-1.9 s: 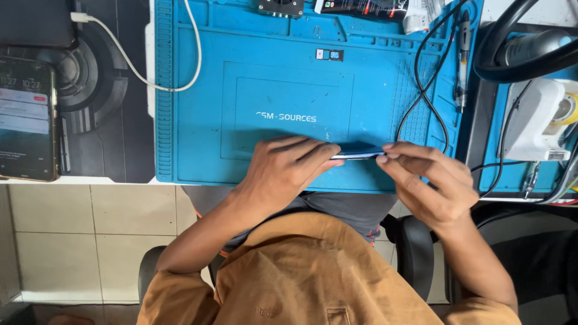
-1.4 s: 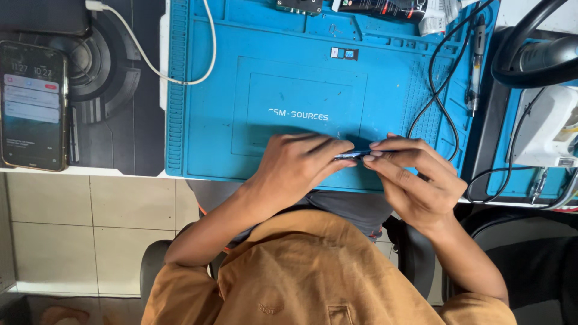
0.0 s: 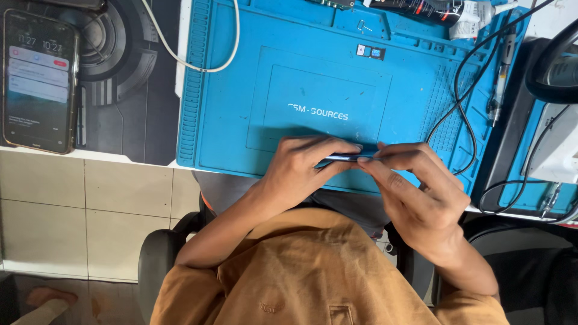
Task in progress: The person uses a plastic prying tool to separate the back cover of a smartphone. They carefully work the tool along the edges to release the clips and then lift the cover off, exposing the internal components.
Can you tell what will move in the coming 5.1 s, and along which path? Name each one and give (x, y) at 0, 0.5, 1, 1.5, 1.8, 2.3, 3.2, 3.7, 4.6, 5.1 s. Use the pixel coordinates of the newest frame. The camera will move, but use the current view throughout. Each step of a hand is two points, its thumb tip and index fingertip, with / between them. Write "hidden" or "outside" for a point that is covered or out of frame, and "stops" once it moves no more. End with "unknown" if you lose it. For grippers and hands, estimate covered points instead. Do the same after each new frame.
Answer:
blue smartphone body: (361, 160) (362, 158) (383, 159) (393, 161) (406, 160) (361, 164) (435, 190) (447, 179) (449, 176) (456, 182)
blue phone back cover: (361, 157) (362, 157) (383, 157) (393, 159) (406, 158) (361, 161) (436, 187) (447, 177) (449, 174) (456, 180)
left hand: (352, 165)/(354, 148) (352, 165)/(357, 147) (348, 162)/(354, 146) (343, 161)/(353, 143) (341, 158)/(348, 144) (373, 175)/(367, 149) (432, 205)/(451, 178) (443, 189)/(464, 166) (445, 180)/(466, 161) (448, 181)/(465, 163)
right hand: (371, 169)/(367, 157) (370, 174)/(361, 156) (353, 163)/(347, 160) (333, 165)/(330, 159) (343, 160)/(334, 153) (384, 166)/(401, 164) (436, 196)/(458, 204) (451, 178)/(473, 186) (469, 180)/(473, 176) (460, 175)/(463, 174)

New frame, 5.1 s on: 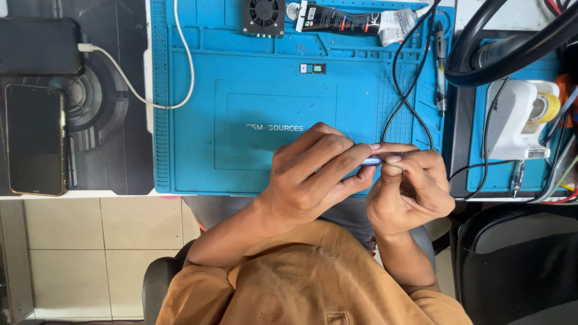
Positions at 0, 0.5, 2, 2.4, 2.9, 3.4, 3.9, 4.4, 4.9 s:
blue smartphone body: (371, 162) (371, 160) (342, 149) (264, 166) (252, 174) (251, 174) (256, 169) (267, 173) (277, 177)
blue phone back cover: (371, 161) (371, 158) (344, 145) (267, 160) (263, 157) (255, 152) (255, 147) (263, 146) (272, 154)
white plastic prying pick: hidden hidden (414, 124) (290, 136) (271, 141) (272, 138) (280, 143) (291, 146) (297, 150)
left hand: (371, 164)/(367, 143) (370, 161)/(365, 145) (364, 156)/(322, 110) (298, 192)/(247, 116) (252, 206)/(223, 124) (251, 207)/(224, 129) (251, 189)/(234, 129) (253, 190)/(241, 134) (259, 192)/(246, 136)
right hand: (387, 158)/(390, 156) (396, 157)/(391, 160) (406, 129)/(408, 114) (300, 198)/(285, 122) (288, 195)/(263, 130) (290, 189)/(267, 127) (295, 184)/(279, 133) (309, 184)/(292, 135) (318, 196)/(300, 138)

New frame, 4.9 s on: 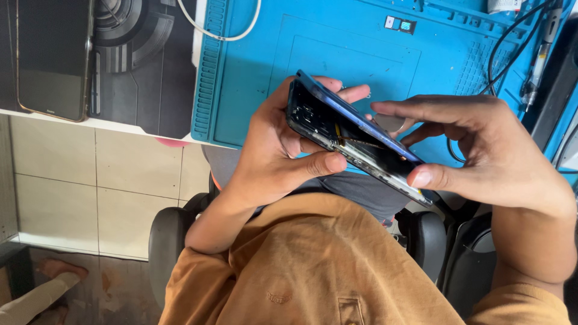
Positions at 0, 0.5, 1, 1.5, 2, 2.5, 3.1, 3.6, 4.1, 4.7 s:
blue smartphone body: (359, 148) (363, 149) (362, 149) (365, 137) (360, 112) (361, 118) (360, 113) (355, 114) (359, 118) (359, 118)
blue phone back cover: (361, 120) (361, 123) (363, 132) (366, 123) (361, 110) (364, 111) (361, 114) (354, 115) (355, 135) (360, 149)
white plastic prying pick: (389, 122) (392, 121) (394, 120) (396, 106) (386, 90) (388, 92) (391, 95) (390, 100) (414, 98) (444, 95)
left hand: (342, 162)/(333, 91) (348, 162)/(340, 94) (356, 162)/(343, 93) (351, 152)/(336, 68) (327, 141)/(319, 67) (322, 144)/(315, 82) (313, 145)/(312, 77) (307, 142)/(319, 76) (299, 142)/(326, 127) (310, 157)/(321, 157)
right hand: (410, 182)/(388, 109) (406, 187)/(389, 108) (399, 195)/(386, 106) (398, 173)/(388, 92) (375, 153)/(379, 75) (381, 156)/(380, 78) (368, 156)/(385, 79) (359, 160)/(388, 85) (379, 153)/(390, 145) (459, 97)/(457, 80)

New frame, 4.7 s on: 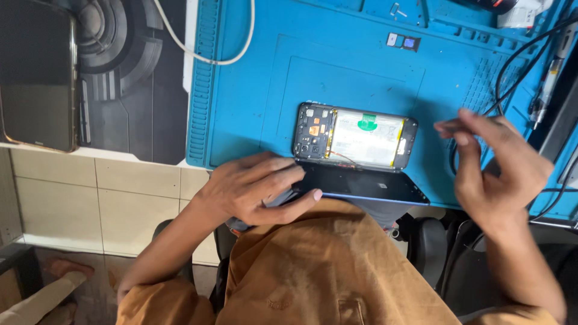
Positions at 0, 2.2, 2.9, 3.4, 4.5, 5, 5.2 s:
blue phone back cover: (359, 184) (370, 210) (369, 205) (368, 200) (374, 203) stops
white plastic prying pick: (449, 126) (445, 114) stops
left hand: (308, 189)/(319, 195) (296, 194)/(323, 196) (301, 192)/(323, 191) stops

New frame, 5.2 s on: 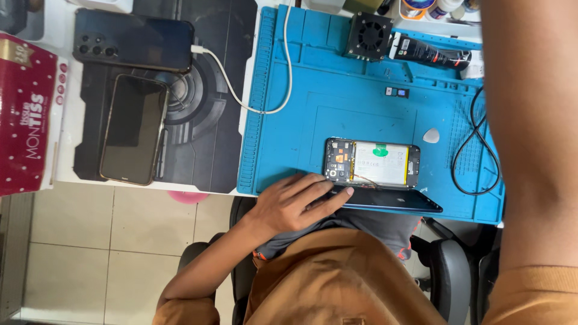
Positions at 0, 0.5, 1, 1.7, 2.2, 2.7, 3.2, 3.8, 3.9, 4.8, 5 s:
red-capped precision screwdriver: hidden (386, 106) (380, 117) (376, 149) (377, 150) (378, 147) (378, 138) hidden hidden hidden hidden

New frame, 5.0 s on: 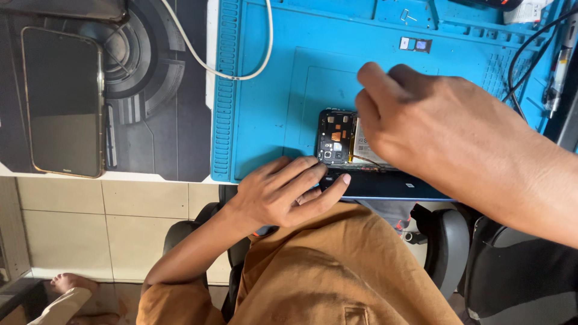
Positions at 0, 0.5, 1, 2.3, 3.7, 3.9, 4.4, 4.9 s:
blue phone back cover: (388, 185) (389, 186) (389, 186) (389, 188) (388, 184) (385, 182) (386, 182) (353, 182)
red-capped precision screwdriver: hidden hidden hidden (389, 95) (389, 112) (369, 132) (368, 136) hidden
right hand: (407, 123)/(404, 102) (402, 125)/(403, 108) (408, 119)/(379, 92) (408, 108)/(407, 91) (416, 127)/(406, 104) (399, 147)/(386, 134) (402, 152)/(385, 136) (377, 150)/(401, 140)

